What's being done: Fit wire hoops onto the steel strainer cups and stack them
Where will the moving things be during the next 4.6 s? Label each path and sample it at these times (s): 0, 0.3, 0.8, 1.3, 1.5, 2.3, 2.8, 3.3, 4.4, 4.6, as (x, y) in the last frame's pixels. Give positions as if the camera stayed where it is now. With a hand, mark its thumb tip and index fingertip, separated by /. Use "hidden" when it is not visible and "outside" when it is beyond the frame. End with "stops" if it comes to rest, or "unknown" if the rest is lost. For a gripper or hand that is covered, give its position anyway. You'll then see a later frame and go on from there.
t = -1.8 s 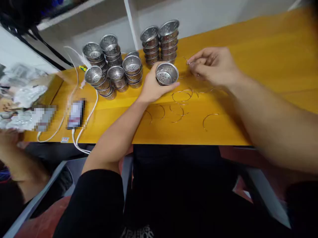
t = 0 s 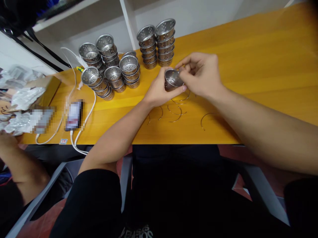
perforated steel strainer cup: (173, 79) (169, 78) (171, 78) (170, 77) (168, 76) (165, 75) (164, 70) (104, 48) (112, 68) (112, 67)
left hand: (184, 86)/(175, 69) (178, 85)/(175, 72) (180, 86)/(174, 69) (179, 87)/(174, 69) (178, 84)/(173, 65) (173, 82)/(169, 61) (173, 78)/(162, 54) (110, 61)/(109, 52) (127, 72)/(114, 68) (132, 73)/(120, 66)
right hand: (166, 70)/(174, 72) (178, 81)/(180, 78) (175, 82)/(181, 78) (174, 82)/(179, 77) (174, 75)/(176, 68) (171, 84)/(165, 77) (175, 70)/(170, 66) (173, 70)/(171, 67) (174, 69)/(170, 71) (171, 71)/(173, 72)

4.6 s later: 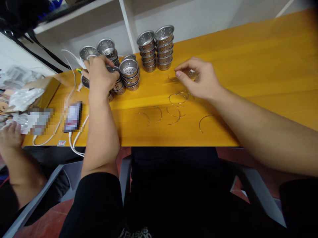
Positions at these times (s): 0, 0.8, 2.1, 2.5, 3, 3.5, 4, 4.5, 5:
perforated steel strainer cup: (192, 74) (194, 63) (161, 79) (162, 79) (162, 78) (161, 77) (162, 76) (161, 77) (164, 78)
thin curved wire hoop: hidden (178, 94) (178, 94) (177, 96) (180, 92) (180, 88) (184, 77) (182, 69) (181, 66)
left hand: (132, 75)/(120, 69) (168, 85)/(172, 76) (168, 87)/(159, 68) (169, 89)/(160, 68) (169, 86)/(157, 63) (171, 84)/(161, 59) (170, 82)/(162, 62) (170, 86)/(161, 63) (172, 85)/(166, 63)
right hand: (170, 75)/(172, 76) (186, 72)/(192, 70) (187, 110)/(173, 94) (181, 97)/(179, 98) (180, 99)/(181, 96) (174, 96)/(174, 92) (180, 79)/(183, 78) (177, 75)/(178, 72) (176, 71)/(180, 70)

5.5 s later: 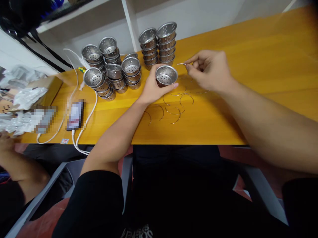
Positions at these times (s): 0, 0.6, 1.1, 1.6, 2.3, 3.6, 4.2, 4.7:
perforated steel strainer cup: (166, 76) (166, 73) (165, 75) (166, 75) (172, 78) (171, 80) (168, 80) (166, 77)
thin curved wire hoop: (183, 64) (182, 65) (182, 64) (183, 64) (181, 70) (179, 77) (177, 73) (173, 75)
left hand: (176, 83)/(169, 62) (171, 81)/(165, 59) (174, 83)/(166, 61) (172, 84)/(166, 64) (183, 88)/(175, 64) (180, 89)/(175, 72) (177, 87)/(170, 71) (176, 83)/(168, 68)
right hand: (178, 67)/(181, 69) (178, 69)/(180, 69) (178, 68)/(180, 68) (179, 67)/(181, 67) (172, 73)/(175, 73) (171, 87)/(179, 81) (173, 79)/(172, 72) (171, 85)/(169, 82)

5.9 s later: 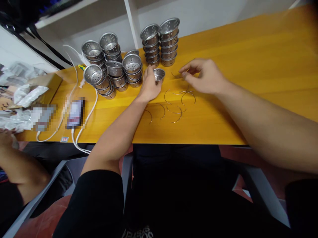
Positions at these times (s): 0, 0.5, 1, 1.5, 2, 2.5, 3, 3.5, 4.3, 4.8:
perforated steel strainer cup: (158, 76) (150, 72) stops
perforated steel strainer cup: (169, 27) (169, 27) (169, 27) (169, 27) (169, 27) (173, 27) (183, 7) (170, 70) (173, 74) (172, 74)
stack of steel strainer cups: (169, 50) (169, 50) (169, 50) (169, 50) (169, 50) (171, 50) (176, 48) (177, 44) stops
left hand: (160, 80)/(157, 66) (174, 86)/(182, 81) (171, 90)/(176, 85) (171, 88)/(174, 85) (171, 90)/(175, 86) (170, 89)/(174, 86) (170, 88)/(174, 83) (174, 82)/(169, 60) (179, 83)/(173, 64) (176, 81)/(171, 66)
right hand: (179, 75)/(177, 75) (176, 73)/(175, 72) (177, 86)/(178, 78) (176, 82)/(177, 79) (177, 51)/(179, 23) (169, 40)/(174, 36) (172, 28)/(179, 26) (167, 85)/(164, 77) (174, 88)/(173, 62) (189, 94)/(190, 93)

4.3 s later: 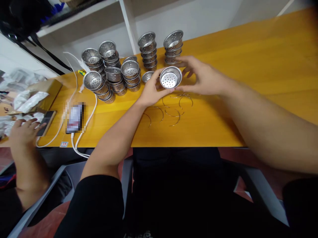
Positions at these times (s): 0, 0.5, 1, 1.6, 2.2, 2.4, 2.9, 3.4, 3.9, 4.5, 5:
perforated steel strainer cup: (170, 78) (169, 78) (166, 82) (164, 81) (165, 81) (165, 79) (166, 79) (165, 77) stops
thin curved wire hoop: hidden (184, 91) (186, 89) (189, 74) (188, 71) (186, 69) (183, 72) stops
left hand: (177, 87)/(171, 68) (174, 85)/(168, 70) (176, 88)/(170, 69) (177, 86)/(169, 70) (173, 92)/(166, 72) (171, 93)/(165, 68) (170, 93)/(166, 70) (169, 90)/(164, 66) (173, 86)/(168, 65) (175, 89)/(167, 68) (169, 87)/(164, 66)
right hand: (172, 91)/(170, 66) (187, 97)/(188, 97) (184, 95)/(186, 92) (180, 77)/(187, 71) (179, 69)/(185, 71) (179, 70)/(185, 72) (177, 74)/(184, 75) stops

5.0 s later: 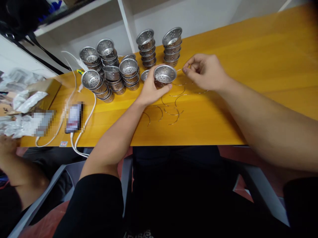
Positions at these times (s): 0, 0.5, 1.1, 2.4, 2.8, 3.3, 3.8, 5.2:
perforated steel strainer cup: (164, 75) (163, 77) (164, 73) (167, 78) (170, 80) (166, 80) (168, 82) (165, 76)
thin curved wire hoop: (181, 69) (181, 70) (180, 71) (179, 71) (179, 72) (175, 78) (176, 78) (172, 75)
left hand: (169, 85)/(163, 65) (172, 89)/(164, 66) (166, 85)/(160, 61) (174, 88)/(168, 70) (181, 88)/(174, 70) (177, 85)/(171, 76) (177, 93)/(171, 76) (170, 84)/(164, 63)
right hand: (176, 71)/(182, 72) (175, 71)/(182, 73) (176, 72)/(182, 73) (168, 73)/(180, 73) (169, 70)/(176, 71) (172, 76)/(175, 79) (167, 83)/(177, 80) (169, 85)/(167, 82)

